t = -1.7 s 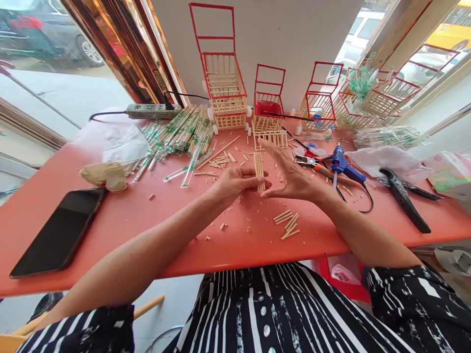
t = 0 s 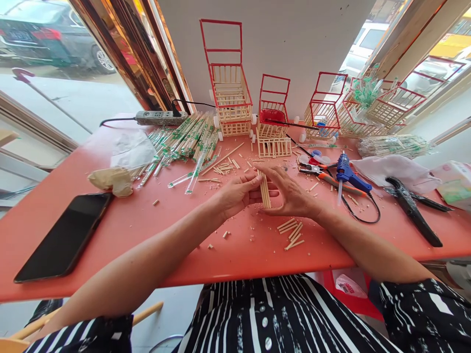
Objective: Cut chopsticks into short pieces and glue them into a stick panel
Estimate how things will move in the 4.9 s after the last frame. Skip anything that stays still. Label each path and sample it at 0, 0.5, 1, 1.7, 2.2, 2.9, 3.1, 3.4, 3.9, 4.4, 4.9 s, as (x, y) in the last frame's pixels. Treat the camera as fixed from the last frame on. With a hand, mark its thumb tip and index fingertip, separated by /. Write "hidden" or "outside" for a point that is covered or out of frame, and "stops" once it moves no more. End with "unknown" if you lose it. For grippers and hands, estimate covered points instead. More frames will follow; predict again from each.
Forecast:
bundle of short wooden sticks: (264, 189) (264, 189) (261, 189) (262, 191) (262, 193) (263, 192) (267, 185) (265, 186) (266, 184) (268, 181) (268, 180)
wooden chopstick: (223, 159) (223, 159) (223, 159) (223, 159) (223, 159) (223, 159) (223, 159) (223, 159) (215, 153) (260, 148) (258, 161)
left hand: (268, 174)/(271, 181) (267, 174)/(271, 180) (270, 175)/(268, 182) (271, 181)/(269, 185) (272, 182)/(269, 185) (272, 182)/(270, 185) (252, 170)/(254, 173) (207, 162)/(212, 164) (202, 168)/(209, 165) (254, 178)/(245, 180) (269, 181)/(257, 184)
right hand: (258, 213)/(251, 164) (257, 213)/(251, 164) (259, 218)/(251, 165) (258, 212)/(250, 168) (257, 213)/(248, 170) (258, 211)/(249, 168) (260, 205)/(256, 159) (259, 206)/(254, 162) (260, 203)/(256, 159) stops

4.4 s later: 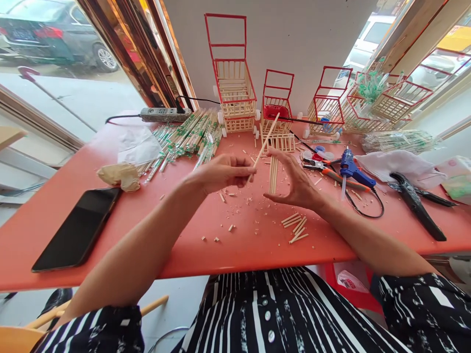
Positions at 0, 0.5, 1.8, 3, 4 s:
wooden chopstick: (266, 142) (263, 156) (265, 162) (266, 161) (276, 155)
left hand: (259, 172)/(250, 175) (274, 176)/(262, 179) (276, 183)/(272, 186) (281, 184)/(270, 186) (285, 191)/(278, 189)
right hand: (264, 196)/(265, 149) (264, 196)/(262, 152) (264, 199)/(257, 159) (263, 199)/(255, 160) (267, 173)/(264, 176)

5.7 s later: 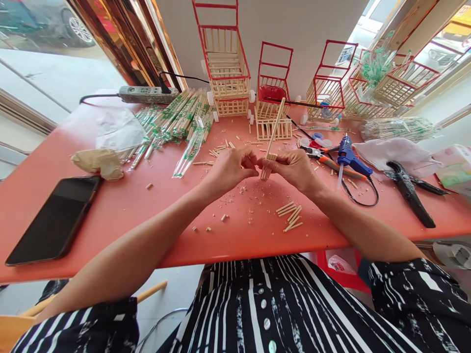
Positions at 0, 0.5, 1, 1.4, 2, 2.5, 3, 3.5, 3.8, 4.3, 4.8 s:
wooden chopstick: (273, 135) (271, 137) (271, 137) (271, 138) (268, 139) (268, 139) (269, 136) (269, 137) (269, 136) (269, 137) (251, 130)
left hand: (255, 173)/(255, 168) (258, 177)/(257, 166) (260, 174)/(256, 168) (262, 176)/(258, 172) (255, 165)/(266, 162) (274, 158)/(268, 163) (271, 158)/(270, 160) (271, 159)/(271, 160) (271, 158)/(270, 159) (272, 157)/(271, 158) (262, 148)/(257, 149)
right hand: (258, 159)/(262, 172) (256, 163)/(265, 176) (258, 163)/(261, 174) (259, 163)/(264, 177) (259, 163)/(268, 181) (259, 164)/(266, 181) (261, 162)/(265, 180) (260, 161)/(265, 179) (261, 162)/(266, 180) (260, 161)/(265, 179) (261, 160)/(260, 170)

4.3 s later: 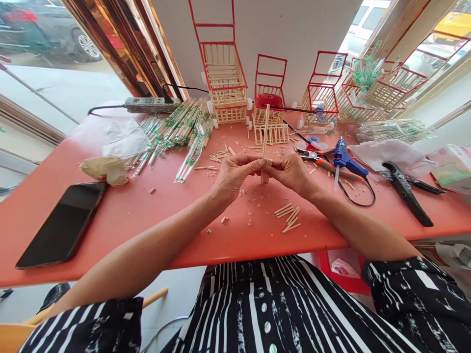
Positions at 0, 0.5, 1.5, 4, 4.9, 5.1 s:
wooden chopstick: (265, 141) (248, 136) (269, 153) (264, 137) (258, 131) (257, 133)
black cutting pliers: (406, 192) (406, 192) (406, 192) (377, 155) (263, 156) (262, 156)
left hand: (268, 160)/(268, 162) (259, 152)/(254, 153) (270, 167)/(267, 168) (258, 154)/(252, 156) (254, 147)/(244, 153) (254, 149)/(245, 154)
right hand: (257, 164)/(263, 182) (258, 163)/(258, 173) (265, 156)/(265, 157) (357, 170)/(342, 172) (273, 168)/(283, 178) (273, 169)/(281, 178)

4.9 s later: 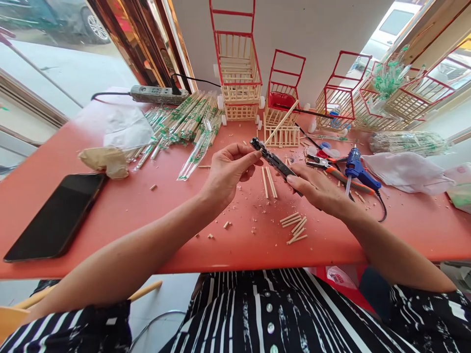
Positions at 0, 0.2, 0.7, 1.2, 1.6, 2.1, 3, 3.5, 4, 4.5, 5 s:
wooden chopstick: (272, 134) (271, 136) (272, 141) (273, 142) (274, 146) (275, 150) (276, 153) (275, 153) (275, 154) (269, 162) (269, 162)
black cutting pliers: (277, 164) (275, 163) (275, 165) (276, 167) (275, 168) (277, 171) (283, 166) (284, 168) (284, 169) (279, 174) (280, 175)
left hand: (266, 152)/(255, 157) (266, 153)/(255, 158) (265, 156)/(257, 159) (267, 156)/(247, 155) (274, 156)/(247, 155) (270, 157)/(252, 159) (265, 169)/(267, 173) (265, 170)/(265, 174) (268, 171)/(264, 178) (262, 178)/(261, 184) (262, 181)/(261, 185)
right hand: (285, 176)/(293, 186) (284, 177)/(291, 186) (285, 179)/(295, 187) (285, 180)/(288, 189) (285, 180)/(290, 191) (285, 180)/(299, 192) (287, 174)/(300, 189) (285, 176)/(299, 190) (282, 180)/(303, 193) (279, 184)/(299, 200) (279, 185)/(295, 202)

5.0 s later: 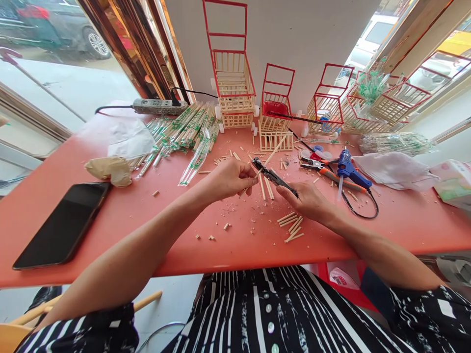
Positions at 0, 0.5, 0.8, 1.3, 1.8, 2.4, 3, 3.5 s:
wooden chopstick: (264, 166) (254, 177) (241, 162) hidden hidden (243, 157) (245, 163) (279, 192)
short cut chopstick piece: hidden (280, 163) (280, 163) (287, 161) (271, 158) (248, 155) (250, 161) (284, 193)
black cutting pliers: (274, 176) (275, 172) (322, 143) (325, 142) (316, 147) (307, 151) (306, 150) (290, 155)
left hand: (258, 184)/(257, 187) (259, 181)/(254, 187) (251, 163)/(244, 167) (278, 166)/(274, 164) (271, 159)/(270, 157) (249, 167)/(245, 170) (250, 172)/(245, 175) (284, 199)/(280, 201)
right hand: (274, 187)/(291, 202) (278, 181)/(298, 197) (329, 145)/(311, 176) (334, 145)/(312, 176) (324, 150)/(308, 179) (310, 153)/(304, 178) (303, 157)/(303, 179) (277, 181)/(284, 183)

